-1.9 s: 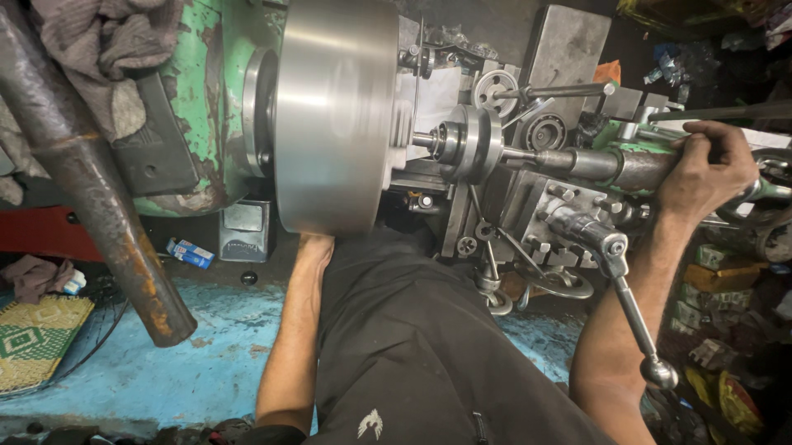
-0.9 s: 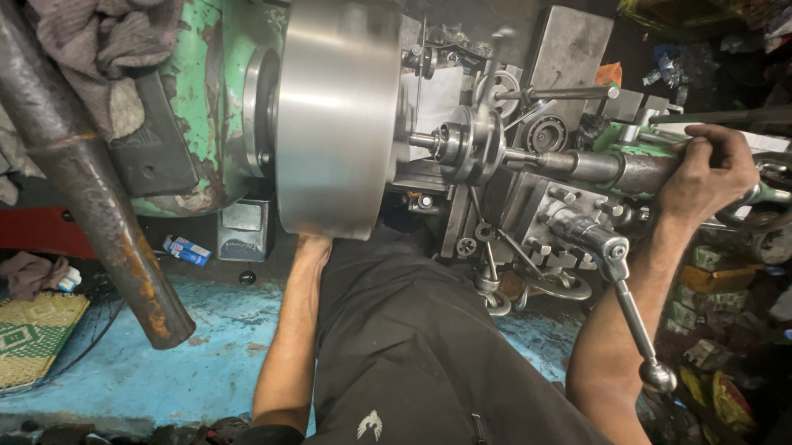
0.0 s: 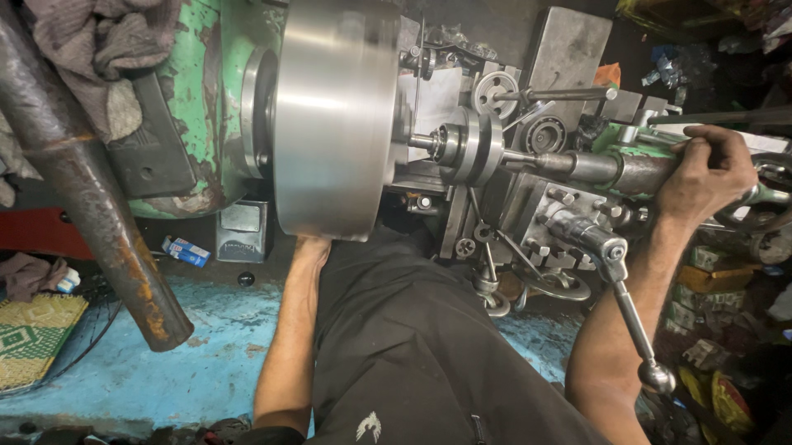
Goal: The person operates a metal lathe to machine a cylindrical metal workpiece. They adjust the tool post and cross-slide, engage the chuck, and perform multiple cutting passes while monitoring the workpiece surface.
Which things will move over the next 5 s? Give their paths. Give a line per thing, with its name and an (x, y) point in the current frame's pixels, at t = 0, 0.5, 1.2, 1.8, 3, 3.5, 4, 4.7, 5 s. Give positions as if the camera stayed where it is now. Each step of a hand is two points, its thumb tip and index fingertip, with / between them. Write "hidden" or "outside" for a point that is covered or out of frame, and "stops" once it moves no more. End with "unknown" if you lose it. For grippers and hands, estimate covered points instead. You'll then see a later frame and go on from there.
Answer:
T-handle chuck key: hidden hidden hidden hidden hidden hidden (291, 226) (333, 304) (312, 287)
large steel lathe chuck: (335, 120) (335, 120) (335, 120) (335, 120) (347, 114) (337, 137) stops
left hand: (341, 211)/(327, 191) (342, 213)/(330, 193) (341, 212)/(326, 189) (337, 205)/(328, 188) (322, 197)/(313, 166) (331, 219)/(306, 189) (306, 213)/(294, 196) (331, 317)/(315, 325) (317, 290)/(299, 305)
right hand: (704, 151)/(689, 135) (702, 151)/(688, 134) (705, 149)/(692, 135) (705, 151)/(690, 135) (716, 145)/(724, 125) (729, 363)/(709, 330) (528, 352)/(510, 329) (486, 380)/(464, 366) (504, 395)/(484, 378)

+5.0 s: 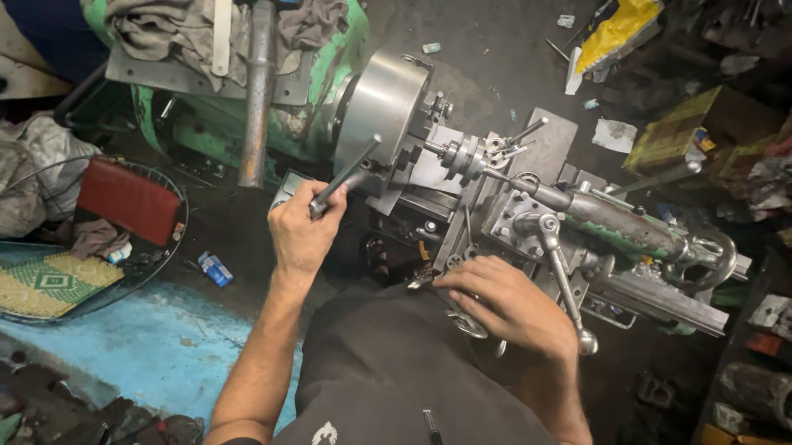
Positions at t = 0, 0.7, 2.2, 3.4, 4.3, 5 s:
T-handle chuck key: (343, 182) (346, 203) (348, 217) (604, 275) (625, 335) (618, 327)
left hand: (344, 185)/(331, 191) (368, 216)/(347, 193) (221, 231)/(244, 217) (302, 206)/(278, 192) (299, 211)/(272, 186) (300, 209)/(273, 185)
right hand: (452, 301)/(439, 283) (408, 253)/(382, 207) (412, 277)/(372, 254) (589, 328)/(591, 333) (605, 321)/(599, 341) (594, 309)/(592, 330)

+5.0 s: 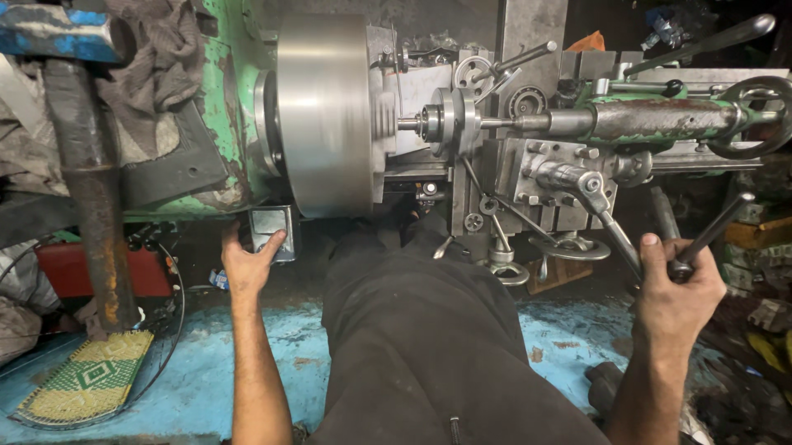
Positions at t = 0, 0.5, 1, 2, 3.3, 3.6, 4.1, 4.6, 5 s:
left hand: (283, 233)/(239, 218) (304, 238)/(267, 222) (367, 191)/(373, 185) stops
right hand: (650, 237)/(654, 260) (648, 238)/(652, 260) (648, 240)/(653, 260) (648, 243)/(652, 262) (653, 247)/(655, 262) (655, 249)/(656, 263) (656, 254)/(657, 267) (654, 246)/(655, 265) (654, 245)/(654, 261)

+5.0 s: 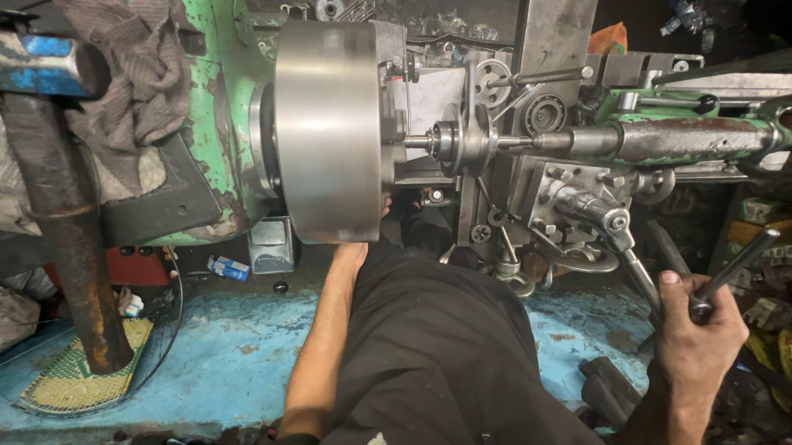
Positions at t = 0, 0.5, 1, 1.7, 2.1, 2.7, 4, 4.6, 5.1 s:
T-handle chuck key: (700, 290) (697, 286) (696, 288) (698, 287) (697, 288) (696, 286) (714, 269) stops
left hand: (371, 199)/(379, 188) (330, 241)/(319, 237) (256, 238)/(234, 233) (287, 247)/(238, 226) stops
right hand: (671, 274)/(670, 290) (668, 275)/(668, 287) (669, 276)/(669, 289) (670, 274)/(669, 288) (670, 273)/(668, 287) (665, 273)/(667, 287) (678, 257)/(686, 269) (682, 256)/(687, 271) (684, 254)/(692, 267)

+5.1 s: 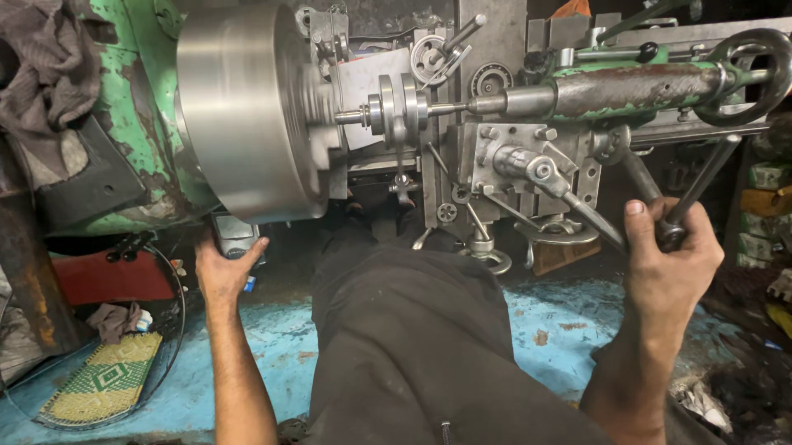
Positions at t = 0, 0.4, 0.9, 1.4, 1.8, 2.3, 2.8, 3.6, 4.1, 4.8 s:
T-handle chuck key: (669, 214) (671, 214) (670, 214) (671, 215) (640, 252) (459, 444) (311, 266) (298, 221) (296, 226) (288, 233)
left hand: (265, 241)/(214, 222) (265, 240)/(218, 225) (265, 239)/(213, 223) (266, 237)/(225, 231) (273, 230)/(220, 223) (369, 362)/(370, 272) (326, 250)/(318, 243) (300, 206)/(284, 190) (304, 210)/(287, 192) (314, 256)/(310, 240)
right hand: (635, 204)/(645, 218) (636, 203)/(644, 219) (635, 203)/(645, 214) (635, 201)/(643, 216) (601, 233)/(611, 240) (463, 349)/(457, 327) (751, 151)/(751, 150) (539, 219)/(525, 215) (781, 145)/(779, 136) outside

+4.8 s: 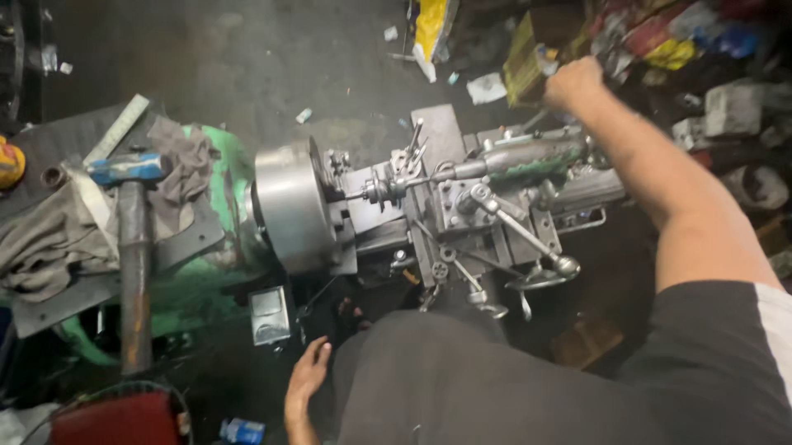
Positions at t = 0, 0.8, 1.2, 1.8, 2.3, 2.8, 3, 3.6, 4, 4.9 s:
lathe carriage with tool post: (465, 206) (465, 206) (462, 207) (465, 208) (459, 209) (459, 207) (460, 207) (520, 191) stops
steel carriage handwheel: (540, 279) (540, 279) (544, 280) (541, 281) (550, 279) (552, 277) (549, 279) (579, 269) stops
small round metal ring: (439, 269) (439, 269) (439, 269) (439, 269) (439, 269) (439, 269) (439, 269) (439, 269) (439, 269) (467, 242)
left hand: (331, 339)/(327, 329) (294, 317)/(245, 315) (291, 318)/(243, 311) (289, 313)/(237, 305) (272, 316)/(237, 318) (262, 318)/(228, 330) (263, 314)/(218, 311) (291, 304)/(249, 305) (293, 306)/(249, 313) (294, 307)/(254, 312)
right hand: (548, 95)/(556, 95) (543, 280)/(528, 283) (543, 268)/(531, 278) (522, 278)/(514, 291) (531, 285)/(524, 299) (543, 266)/(534, 285) (537, 283)/(528, 297) (491, 272)/(500, 256) (503, 260)/(507, 249) (461, 248)/(467, 227)

